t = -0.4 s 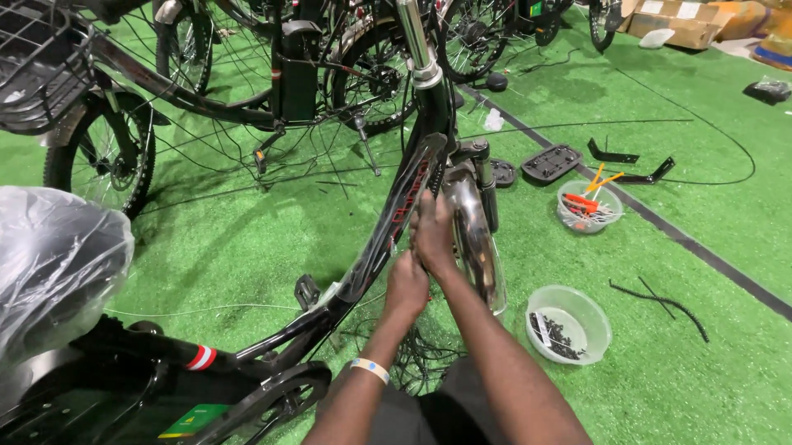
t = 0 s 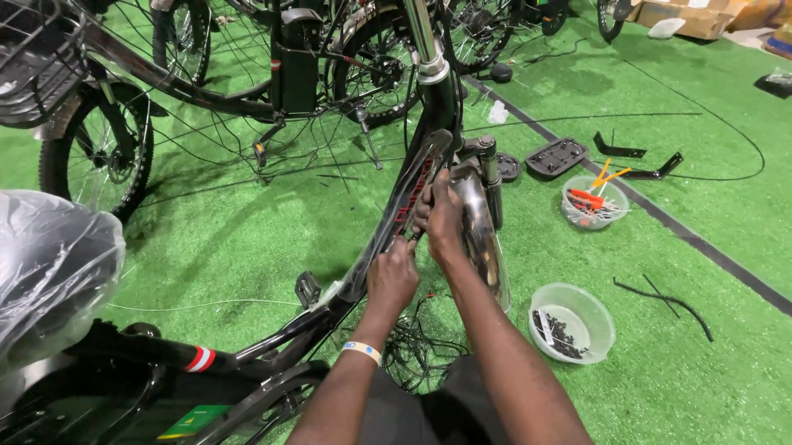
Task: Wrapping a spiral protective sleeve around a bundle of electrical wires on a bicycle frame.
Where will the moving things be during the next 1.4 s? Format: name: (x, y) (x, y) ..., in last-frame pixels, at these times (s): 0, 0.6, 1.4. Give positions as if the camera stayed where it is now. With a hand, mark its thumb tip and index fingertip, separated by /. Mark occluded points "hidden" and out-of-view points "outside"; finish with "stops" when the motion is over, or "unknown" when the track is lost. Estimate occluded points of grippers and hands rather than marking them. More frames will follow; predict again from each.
left hand: (405, 242)/(406, 251) (403, 244)/(415, 263) (420, 251)/(434, 264)
right hand: (448, 173)/(425, 200) (425, 178)/(427, 176) (444, 172)/(424, 186)

